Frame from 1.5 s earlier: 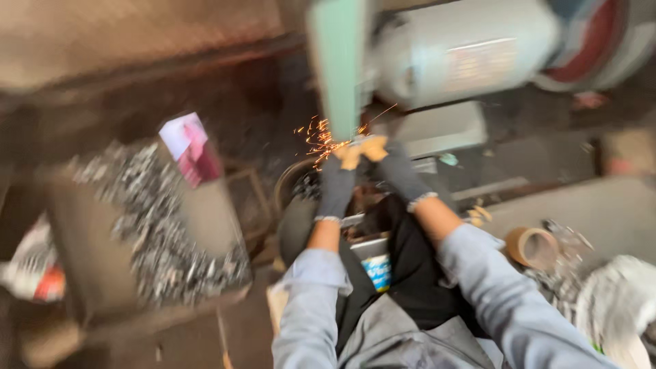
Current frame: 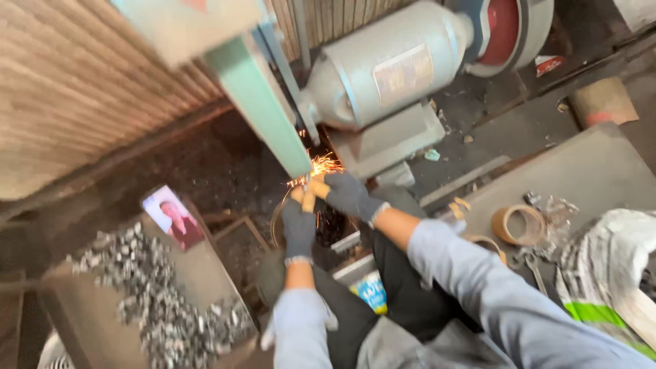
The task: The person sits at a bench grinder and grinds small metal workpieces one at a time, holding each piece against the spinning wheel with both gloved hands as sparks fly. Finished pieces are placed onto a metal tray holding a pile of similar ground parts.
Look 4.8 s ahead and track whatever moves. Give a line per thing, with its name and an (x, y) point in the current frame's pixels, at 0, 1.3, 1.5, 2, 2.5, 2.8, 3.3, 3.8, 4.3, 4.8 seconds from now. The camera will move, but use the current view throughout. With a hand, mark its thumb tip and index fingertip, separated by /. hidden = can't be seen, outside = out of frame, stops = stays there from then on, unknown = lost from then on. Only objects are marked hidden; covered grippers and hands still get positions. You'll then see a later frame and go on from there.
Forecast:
small metal workpiece: (306, 181) (321, 173) (321, 197) (319, 175) (333, 199) (319, 184) (321, 169) hidden hidden hidden
left hand: (310, 191)/(308, 184) (323, 187)/(319, 178) (325, 200)/(317, 189) (316, 180)/(322, 175) (333, 207)/(323, 192) (317, 194)/(320, 189) (321, 175)/(326, 177) (229, 298)/(226, 283) (302, 258)/(295, 255) (325, 210)/(326, 203)
right hand: (310, 185)/(306, 181) (326, 175)/(325, 175) (331, 195)/(328, 183) (324, 176)/(325, 177) (341, 195)/(337, 199) (324, 182)/(321, 187) (328, 168)/(327, 169) (329, 221)/(327, 206) (327, 219)/(318, 226) (326, 206)/(323, 203)

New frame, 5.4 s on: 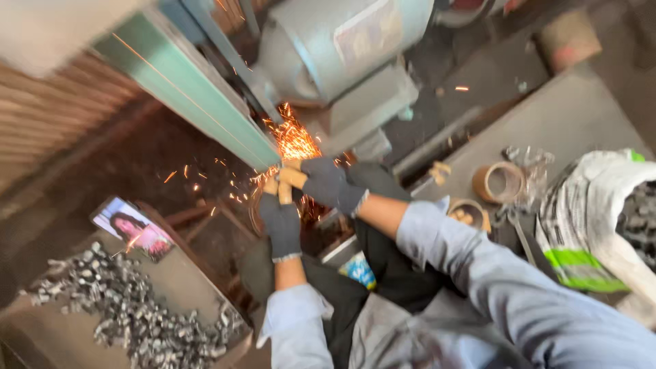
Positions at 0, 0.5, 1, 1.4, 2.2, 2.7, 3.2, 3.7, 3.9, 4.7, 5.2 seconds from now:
small metal workpiece: (278, 169) (276, 165) (282, 169) (290, 158) (282, 156) (302, 148) (287, 165) (292, 147) (296, 156) hidden hidden
left hand: (282, 181)/(280, 174) (282, 174)/(283, 166) (286, 177)/(280, 166) (288, 165)/(290, 162) (282, 164)/(289, 159) (307, 164)/(304, 155) (289, 176)/(290, 167) (293, 156)/(297, 155) (281, 183)/(272, 176) (335, 226)/(322, 214) (316, 211)/(314, 197)
right hand: (286, 178)/(285, 173) (283, 167)/(285, 162) (290, 175)/(283, 163) (288, 159)/(290, 154) (291, 158)/(289, 155) (313, 151)/(308, 155) (296, 162)/(293, 169) (299, 148)/(300, 154) (305, 158)/(305, 150) (323, 192)/(314, 184) (312, 203)/(308, 202)

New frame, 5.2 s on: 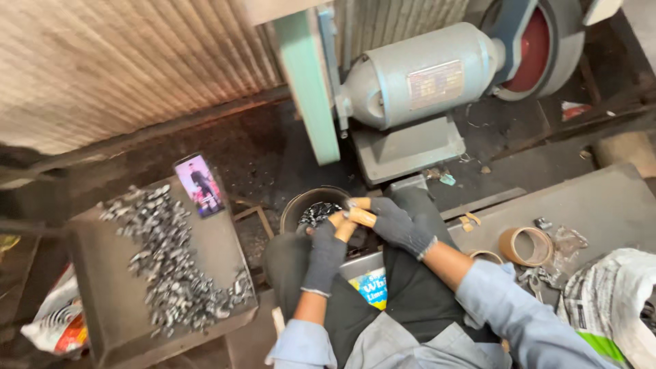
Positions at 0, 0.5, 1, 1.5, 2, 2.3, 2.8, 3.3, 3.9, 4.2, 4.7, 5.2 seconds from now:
small metal workpiece: (346, 210) (326, 182) (331, 176) (333, 178) (334, 176) (346, 172) (339, 168) (352, 167) (335, 174) (336, 176) (344, 189) hidden
left hand: (351, 221)/(352, 211) (329, 193)/(331, 187) (331, 189)/(330, 182) (333, 188)/(330, 180) (338, 184)/(341, 180) (345, 182)/(339, 174) (337, 175)/(345, 174) (352, 177)/(353, 172) (334, 183)/(338, 184) (335, 184)/(341, 186) (293, 221)/(289, 208) (243, 255)/(237, 248)
right hand: (350, 212)/(346, 213) (329, 183)/(340, 190) (338, 181)/(333, 176) (342, 185)/(338, 177) (340, 174)/(340, 176) (352, 177)/(350, 170) (347, 173)/(344, 171) (359, 172)/(357, 177) (342, 177)/(339, 181) (345, 177)/(344, 182) (354, 191)/(361, 172) (328, 244)/(329, 235)

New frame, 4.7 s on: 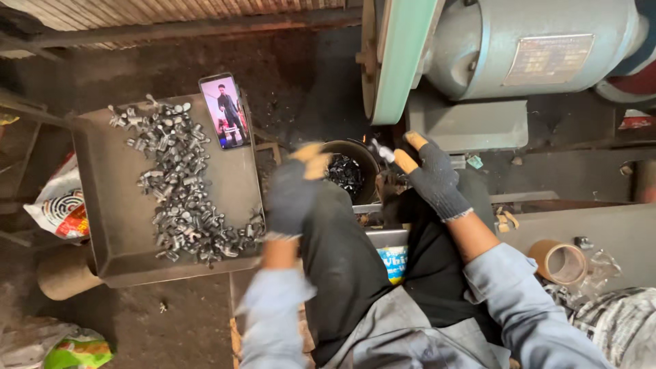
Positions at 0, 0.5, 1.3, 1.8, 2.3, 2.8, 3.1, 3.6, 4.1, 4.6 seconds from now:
small metal workpiece: hidden hidden (381, 137) (370, 141) (368, 138) (377, 140) (368, 134) (381, 154) (379, 131) (391, 162)
left hand: (324, 176)/(322, 161) (260, 197)/(254, 188) (378, 160)/(383, 158) (367, 152)/(369, 147) (369, 144)/(371, 136) (373, 150)/(373, 140) (373, 142)/(377, 138) (386, 160)/(381, 147) (379, 137)/(384, 134) (390, 167)/(384, 148)
right hand: (395, 158)/(407, 139) (354, 209)/(355, 199) (384, 153)/(379, 148) (375, 145)/(376, 150) (376, 139)/(375, 138) (388, 148)/(385, 136) (377, 138)/(379, 143) (395, 157)/(397, 136) (391, 133)/(387, 134) (400, 164)/(393, 170)

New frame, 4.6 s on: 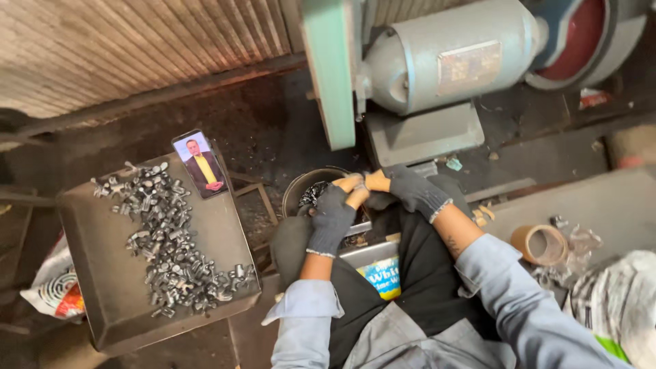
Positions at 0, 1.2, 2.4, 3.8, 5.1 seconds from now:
small metal workpiece: (362, 180) (344, 166) hidden hidden hidden
small metal workpiece: hidden hidden (344, 162) (351, 156) (358, 180)
left hand: (361, 186)/(353, 169) (305, 200)/(298, 189) (347, 182)/(345, 179) (350, 169)/(346, 163) (357, 189)/(351, 176)
right hand: (370, 181)/(366, 188) (366, 170)/(372, 159) (351, 173)/(347, 172) (359, 161)/(355, 156) (369, 178)/(366, 189)

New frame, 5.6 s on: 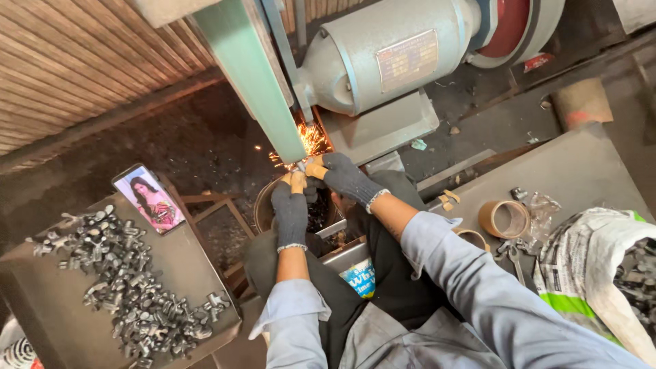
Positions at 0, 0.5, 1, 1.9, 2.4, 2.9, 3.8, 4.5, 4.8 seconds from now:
small metal workpiece: (299, 166) (318, 156) hidden hidden hidden hidden hidden hidden hidden
small metal workpiece: hidden hidden hidden (314, 192) (292, 173) (297, 168) (297, 167) (317, 168) (304, 158)
left hand: (299, 174)/(307, 175) (308, 175)/(302, 171) (221, 279)/(213, 269) (319, 206)/(316, 199) (299, 181)/(300, 172) (299, 181)/(297, 172) (302, 176)/(303, 171) (316, 179)/(318, 172) (303, 166)/(311, 163)
right hand: (311, 168)/(310, 173) (324, 163)/(325, 163) (307, 250)/(301, 234) (321, 196)/(318, 201) (299, 171)/(301, 173) (304, 175)/(300, 170) (306, 168)/(307, 168) (323, 173)/(319, 166) (314, 161)/(313, 159)

